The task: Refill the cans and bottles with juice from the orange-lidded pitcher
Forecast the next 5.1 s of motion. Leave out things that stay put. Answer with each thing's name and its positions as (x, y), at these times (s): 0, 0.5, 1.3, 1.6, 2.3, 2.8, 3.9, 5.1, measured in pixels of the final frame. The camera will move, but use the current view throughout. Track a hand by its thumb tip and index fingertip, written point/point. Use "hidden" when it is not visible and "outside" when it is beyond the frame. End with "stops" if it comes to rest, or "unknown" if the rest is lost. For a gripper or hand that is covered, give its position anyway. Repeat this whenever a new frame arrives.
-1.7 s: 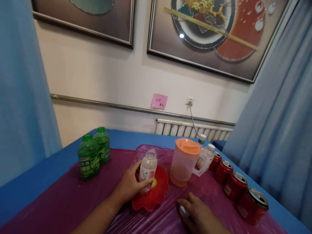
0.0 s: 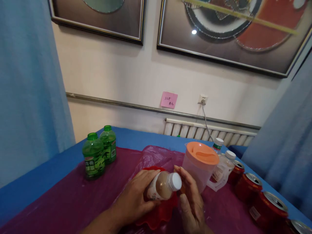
white bottle cap: (175, 181) (175, 182) (176, 184) (176, 183) (177, 182) (178, 183) (177, 185) (183, 183)
right hand: (183, 196)/(181, 172) (182, 195)/(184, 171) (173, 195)/(179, 175) (179, 192)/(179, 177) (181, 192)/(180, 178) (177, 192)/(179, 176) (176, 196)/(182, 176) (181, 192)/(183, 174)

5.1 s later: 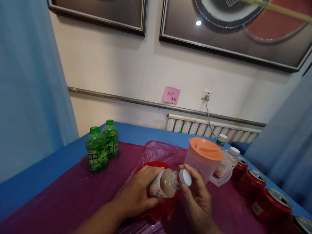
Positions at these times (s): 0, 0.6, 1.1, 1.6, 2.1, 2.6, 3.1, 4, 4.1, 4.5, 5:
clear bottle with white fruit label: (164, 184) (165, 185) (165, 185) (164, 184) (164, 186) (165, 187) (165, 186) (165, 185) (164, 184) (163, 184) (161, 176)
white bottle cap: (186, 177) (181, 182) (182, 183) (182, 180) (183, 182) (183, 185) (182, 184) (181, 183) (181, 181) (180, 181) (170, 165)
left hand: (162, 200)/(169, 175) (162, 202)/(170, 176) (163, 203)/(170, 175) (162, 201)/(170, 175) (163, 203)/(169, 176) (164, 204)/(171, 178) (164, 204)/(170, 176) (162, 201)/(169, 175) (162, 200)/(169, 175) (159, 197)/(168, 174) (161, 191)/(159, 162)
right hand: (183, 186)/(185, 169) (180, 195)/(183, 171) (180, 191)/(182, 175) (182, 188)/(182, 173) (181, 190)/(183, 175) (176, 194)/(184, 177) (180, 194)/(186, 173) (179, 192)/(186, 172) (184, 193)/(188, 169) (179, 189)/(183, 175) (168, 192)/(178, 166)

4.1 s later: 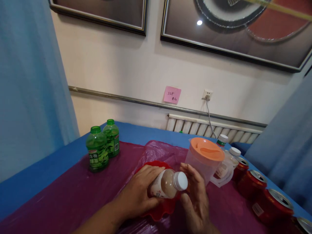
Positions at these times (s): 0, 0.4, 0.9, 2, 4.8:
clear bottle with white fruit label: (165, 184) (164, 184) (161, 175) (240, 184) (233, 178)
white bottle cap: (181, 181) (181, 181) (170, 165) (255, 169) (241, 162)
left hand: (162, 200)/(169, 175) (159, 197)/(169, 174) (162, 191)/(160, 161) (152, 167)/(152, 154) (104, 161)/(93, 150)
right hand: (185, 193)/(188, 169) (180, 189)/(184, 175) (168, 192)/(179, 166) (242, 181)/(252, 174) unknown

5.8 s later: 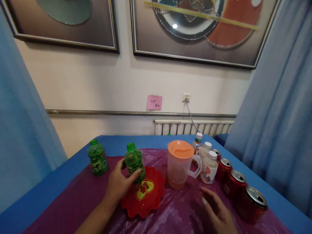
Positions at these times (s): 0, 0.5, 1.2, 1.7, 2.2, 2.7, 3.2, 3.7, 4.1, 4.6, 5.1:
green plastic bottle: (135, 164) (141, 172) (140, 173) (140, 176) (140, 177) (139, 177) (139, 179) stops
orange-lidded pitcher: (179, 164) (179, 164) (183, 161) (177, 152) (170, 150) (169, 151) stops
left hand: (139, 169)/(130, 158) (144, 180)/(139, 165) (143, 182)/(140, 165) (144, 186)/(144, 168) (144, 188)/(144, 169) (144, 189)/(144, 170) (143, 189)/(144, 171) stops
right hand: (202, 199)/(200, 190) (195, 162)/(193, 166) (194, 135)/(203, 147) (179, 126)/(191, 135) (169, 128)/(185, 133) (167, 130)/(183, 133) (165, 130)/(182, 133) stops

